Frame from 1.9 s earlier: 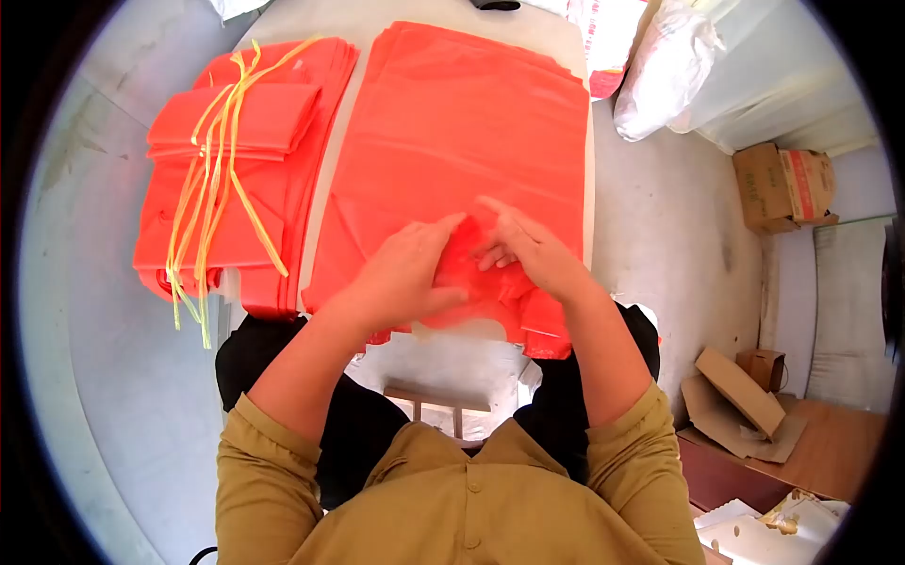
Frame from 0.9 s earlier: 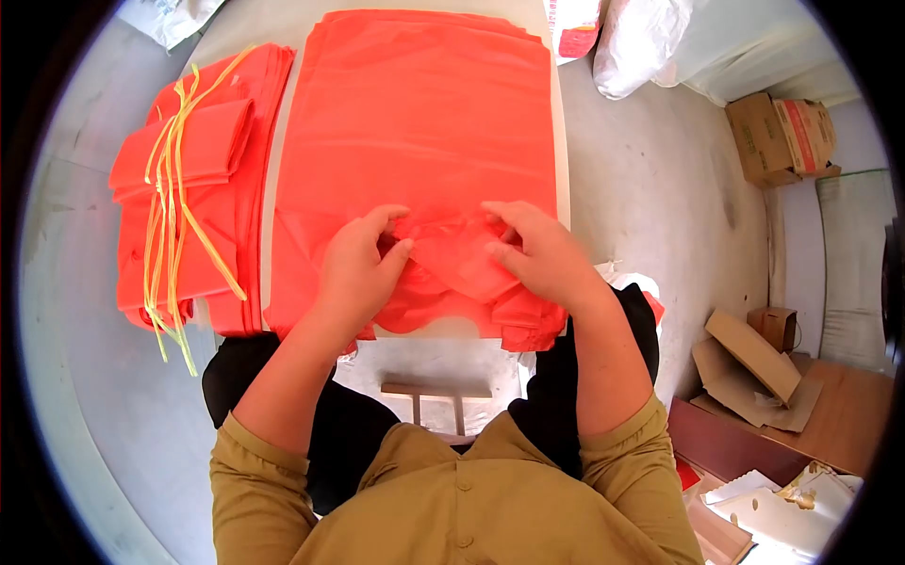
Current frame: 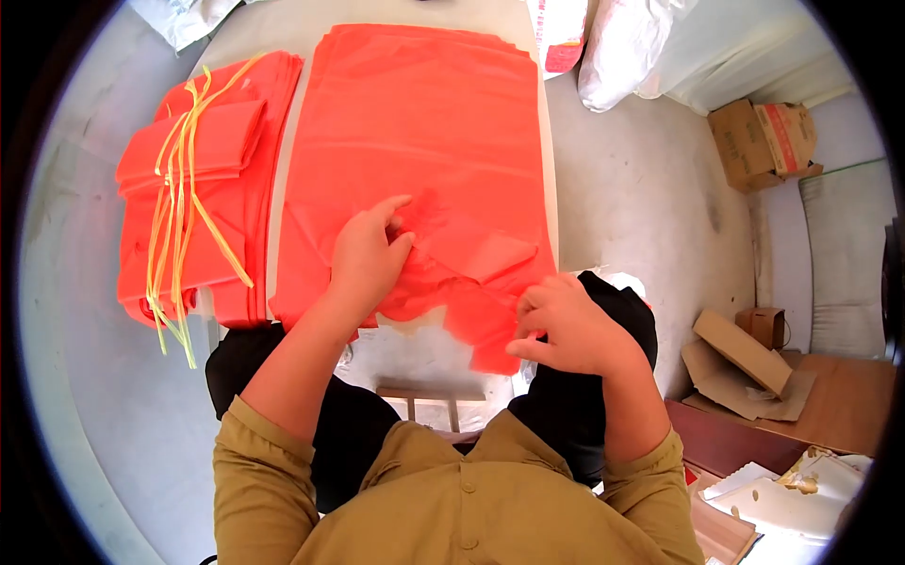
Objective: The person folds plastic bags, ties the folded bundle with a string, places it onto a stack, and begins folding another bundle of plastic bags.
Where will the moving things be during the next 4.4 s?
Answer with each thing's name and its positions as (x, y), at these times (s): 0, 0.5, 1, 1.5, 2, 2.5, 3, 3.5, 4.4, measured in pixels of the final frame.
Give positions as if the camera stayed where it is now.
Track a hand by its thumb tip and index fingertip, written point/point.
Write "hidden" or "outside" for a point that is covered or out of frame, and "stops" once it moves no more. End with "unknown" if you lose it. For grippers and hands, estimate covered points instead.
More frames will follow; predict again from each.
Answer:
folded red plastic bag bundle: (431, 236) (440, 241) (423, 243) (427, 239) (404, 241) (402, 232) (401, 235) (414, 238) (422, 239)
left hand: (407, 238)/(404, 201) (435, 235)/(442, 194) (393, 183)/(393, 154) (435, 269)/(453, 247) (362, 274)/(388, 243) (373, 278)/(395, 250) (386, 264)/(397, 246) (395, 239)/(402, 237) (393, 233)/(406, 235)
right hand: (519, 337)/(529, 326) (535, 292)/(531, 260) (515, 295)/(512, 262) (478, 252)/(476, 209) (475, 241)/(469, 220) (429, 298)/(419, 278) (423, 254)/(420, 239) (520, 271)/(527, 247) (537, 238)/(548, 207)

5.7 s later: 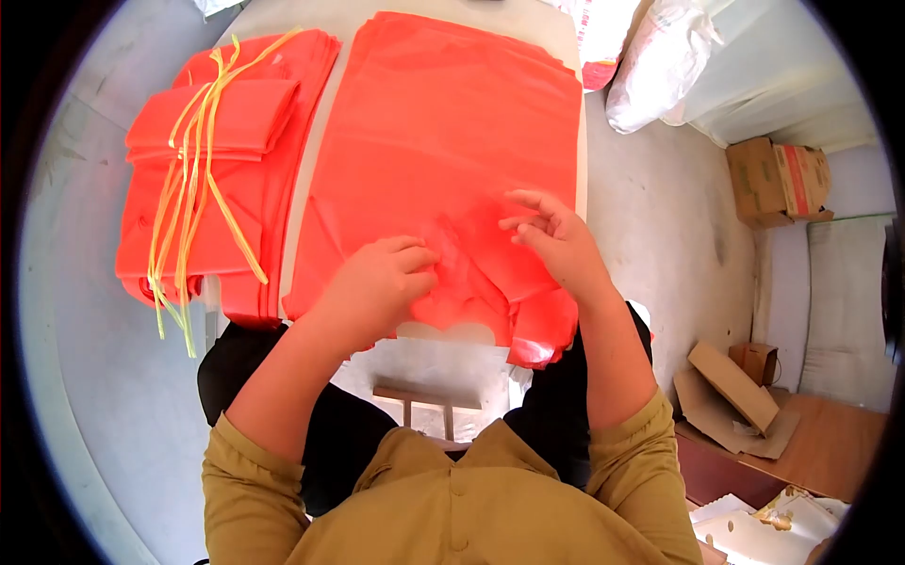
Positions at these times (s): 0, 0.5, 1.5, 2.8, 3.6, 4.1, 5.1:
folded red plastic bag bundle: (445, 237) (441, 230) (439, 220) (444, 219) (441, 215) (439, 217) (428, 232)
left hand: (404, 294)/(424, 281) (408, 301)/(426, 281) (443, 303)/(457, 251) (435, 302)/(455, 254) (429, 304)/(453, 254) (410, 299)/(435, 272) (412, 302)/(429, 286)
right hand: (516, 226)/(510, 194) (487, 233)/(482, 188) (467, 215)/(463, 170) (477, 226)/(480, 198) (477, 228)/(479, 189) (485, 232)/(468, 195) (436, 249)/(424, 211)

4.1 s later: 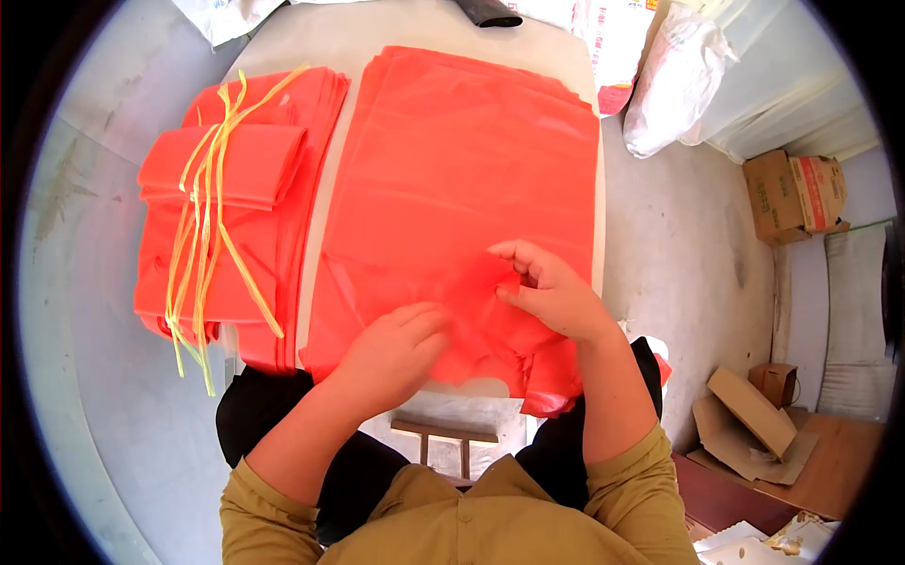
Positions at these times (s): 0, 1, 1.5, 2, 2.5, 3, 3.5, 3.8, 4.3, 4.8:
folded red plastic bag bundle: (452, 277) (442, 292) (441, 293) (460, 289) (459, 285) (453, 286) (455, 281) (454, 276) (470, 291) (468, 286)
left hand: (425, 357)/(449, 333) (427, 362)/(443, 348) (429, 340)/(444, 325) (443, 324)/(437, 297) (431, 345)/(445, 309) (412, 329)/(438, 303) (368, 313)/(395, 285) (358, 294)/(375, 275) (389, 326)/(379, 314) (386, 301)/(372, 297)
right hand: (499, 294)/(481, 254) (450, 308)/(437, 271) (449, 304)/(437, 281) (469, 362)/(463, 351) (481, 356)/(464, 321) (488, 344)/(463, 312) (495, 321)/(475, 297) (503, 311)/(486, 294) (525, 306)/(528, 305) (566, 296)/(564, 266)

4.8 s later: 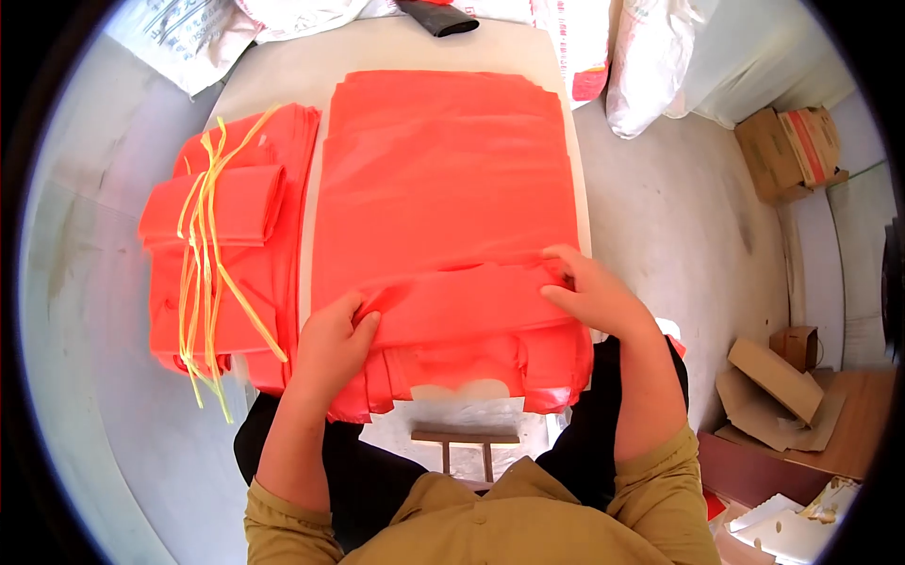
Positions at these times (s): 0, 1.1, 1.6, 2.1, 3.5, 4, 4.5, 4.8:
folded red plastic bag bundle: (450, 292) (455, 288) (456, 286) (456, 281) (457, 266) (454, 269) (457, 278) (449, 271)
left hand: (374, 317)/(361, 314) (357, 345)/(351, 311) (344, 338)/(352, 299) (340, 334)/(353, 299) (345, 289)/(341, 256) stops
right hand: (549, 289)/(546, 260) (562, 319)/(556, 284) (573, 299)/(557, 280) (579, 292)/(560, 273) (566, 226)/(573, 210) (478, 290)/(470, 239) (391, 264)/(381, 218) (529, 200)/(533, 159)

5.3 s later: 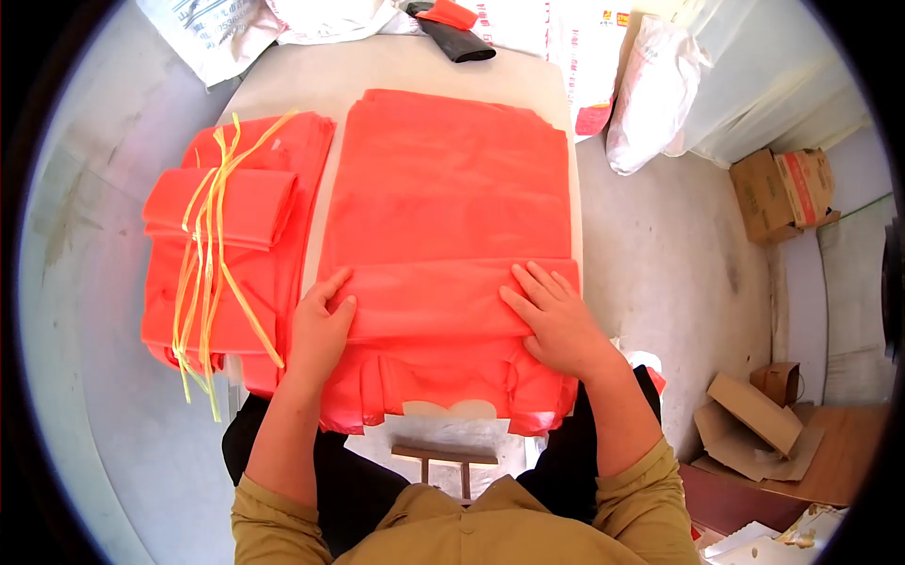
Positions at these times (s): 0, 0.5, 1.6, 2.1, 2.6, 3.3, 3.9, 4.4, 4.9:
folded red plastic bag bundle: (445, 299) (453, 295) (458, 289) (462, 294) (463, 293) (457, 294) (454, 290) (459, 295) (536, 207)
left hand: (352, 299)/(347, 270) (367, 336)/(380, 290) (345, 269)/(336, 256) (344, 279)/(332, 242) (343, 283)/(334, 252) (419, 345)/(415, 273) (416, 342)/(410, 275) (407, 326)/(418, 286) (428, 344)/(436, 313)
right hand: (531, 329)/(506, 290) (534, 317)/(509, 286) (569, 258)/(562, 257) (574, 251)/(573, 250) (579, 251)/(583, 242) (509, 290)/(519, 246) (569, 290)/(587, 272) (583, 297)/(594, 274) (725, 338)/(748, 222)

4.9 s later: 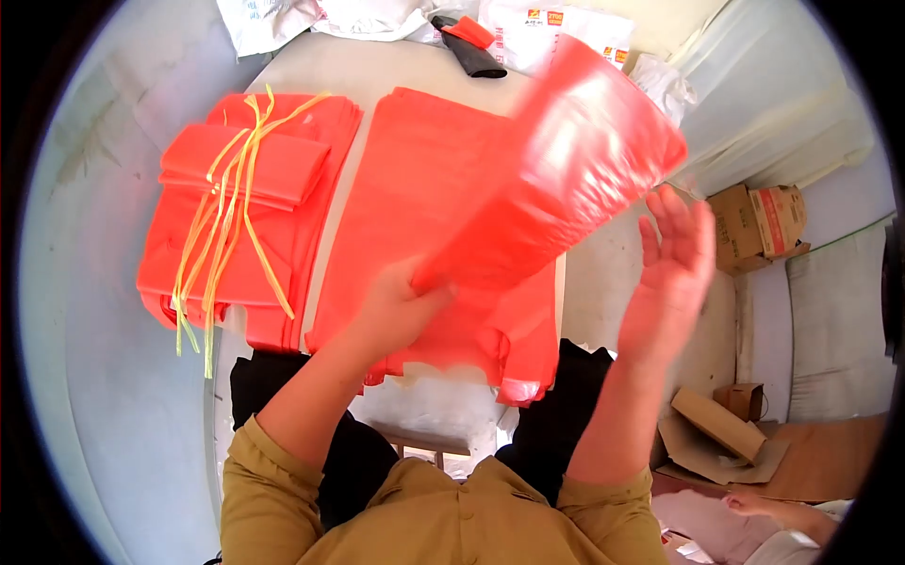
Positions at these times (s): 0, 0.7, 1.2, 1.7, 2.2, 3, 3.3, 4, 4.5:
folded red plastic bag bundle: (544, 191) (432, 272) (432, 276) (453, 301) (453, 292) (460, 292) (464, 297) (473, 286) (489, 289)
yellow string: (246, 210) (246, 210) (246, 210) (246, 210) (246, 210) (246, 210) (246, 210) (247, 164) (324, 198)
left hand: (447, 293)/(455, 269) (428, 337)/(404, 298) (426, 347)/(397, 302) (431, 368)/(404, 315) (428, 372)/(408, 312) (433, 375)/(411, 310) (443, 376)/(420, 309) (288, 240)/(264, 232) (335, 244)/(350, 230)
right hand: (682, 257)/(695, 196) (469, 290)/(476, 267) (461, 302)/(476, 272) (445, 318)/(445, 278) (449, 253)/(459, 221) (487, 241)/(518, 211) (480, 297)/(511, 266) (483, 298)/(515, 252) (499, 281)/(484, 268)

